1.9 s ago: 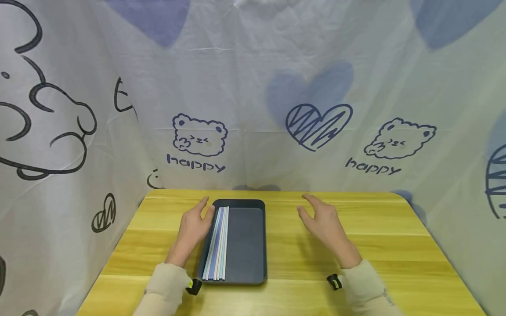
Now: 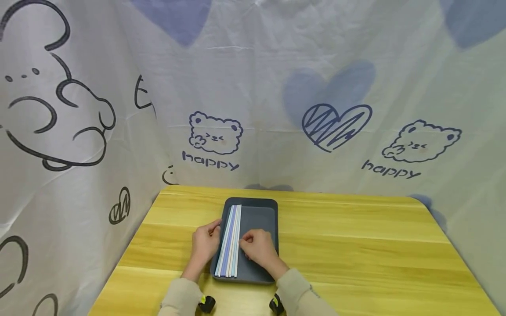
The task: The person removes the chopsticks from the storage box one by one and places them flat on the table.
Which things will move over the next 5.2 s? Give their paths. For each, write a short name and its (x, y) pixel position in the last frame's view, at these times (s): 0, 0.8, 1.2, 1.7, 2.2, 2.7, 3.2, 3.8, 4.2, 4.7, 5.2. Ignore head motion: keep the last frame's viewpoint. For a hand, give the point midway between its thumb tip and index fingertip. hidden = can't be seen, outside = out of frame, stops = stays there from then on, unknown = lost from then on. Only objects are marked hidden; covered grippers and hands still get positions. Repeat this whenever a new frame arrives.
pale pink chopstick: (239, 240) (239, 240) (239, 240) (239, 240) (240, 241) (243, 239) (250, 227) (278, 218) (294, 224) (299, 233) (299, 236)
right hand: (240, 237) (237, 241) (237, 242) (238, 242) (240, 244) (240, 243) (248, 230) (274, 220) (289, 226) (294, 235) (294, 239)

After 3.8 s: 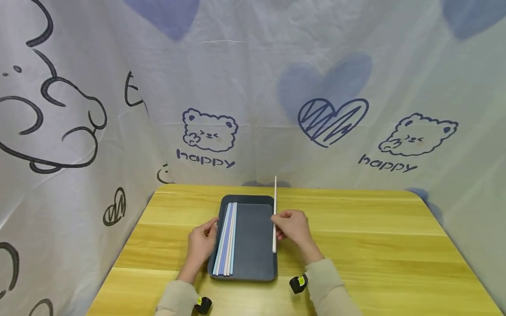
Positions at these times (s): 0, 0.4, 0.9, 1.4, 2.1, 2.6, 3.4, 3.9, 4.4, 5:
pale pink chopstick: (275, 215) (291, 221) (296, 230) (296, 233) stops
right hand: (271, 217) (286, 223) (291, 232) (291, 235) (292, 237) (292, 238) (272, 222) (255, 226) (245, 229) (238, 236)

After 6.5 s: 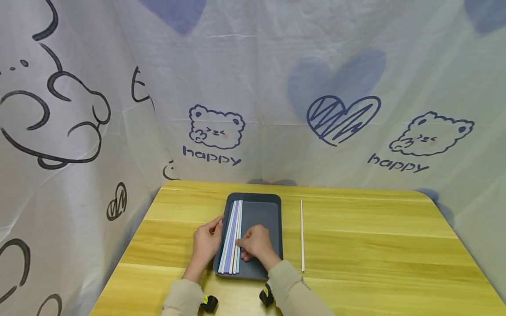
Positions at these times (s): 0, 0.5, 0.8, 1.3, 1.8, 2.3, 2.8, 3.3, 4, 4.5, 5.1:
light blue chopstick: (240, 235) (243, 236) (244, 237) (248, 233) (251, 229) (256, 226) (273, 217) (291, 219) (307, 222) (315, 225) (320, 228)
right hand: (238, 239) (241, 240) (241, 241) (245, 237) (248, 232) (251, 229) (267, 221) (284, 222) (301, 227) (307, 230) (312, 233)

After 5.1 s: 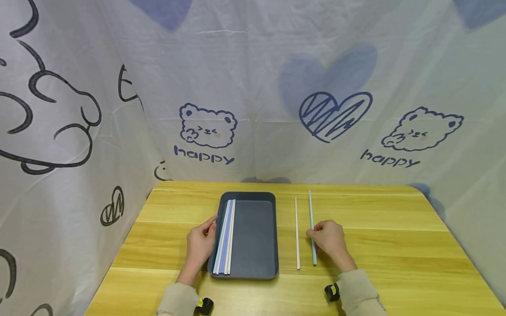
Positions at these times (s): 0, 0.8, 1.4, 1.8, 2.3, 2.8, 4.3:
right hand: (306, 231) (305, 233) (305, 227) (292, 221) (274, 219) (255, 223) (231, 240)

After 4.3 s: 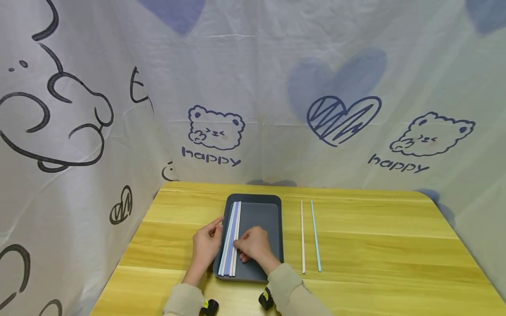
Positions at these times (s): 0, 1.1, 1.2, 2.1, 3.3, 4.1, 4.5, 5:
pale pink chopstick: (237, 238) (241, 238) (242, 238) (251, 229) (289, 219) (322, 225) (327, 231) (328, 233)
right hand: (237, 241) (238, 244) (238, 244) (249, 236) (284, 222) (315, 229) (320, 234) (322, 238)

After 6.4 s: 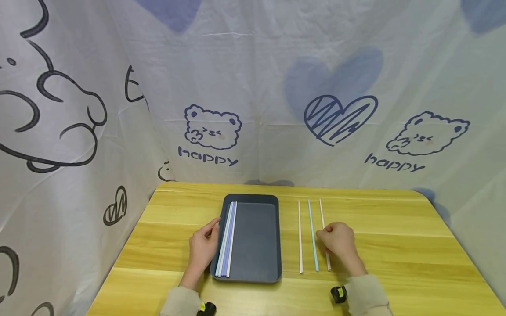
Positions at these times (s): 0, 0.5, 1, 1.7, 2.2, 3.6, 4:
right hand: (315, 233) (292, 226) (274, 225) (254, 233) (243, 238) (232, 247) (233, 248)

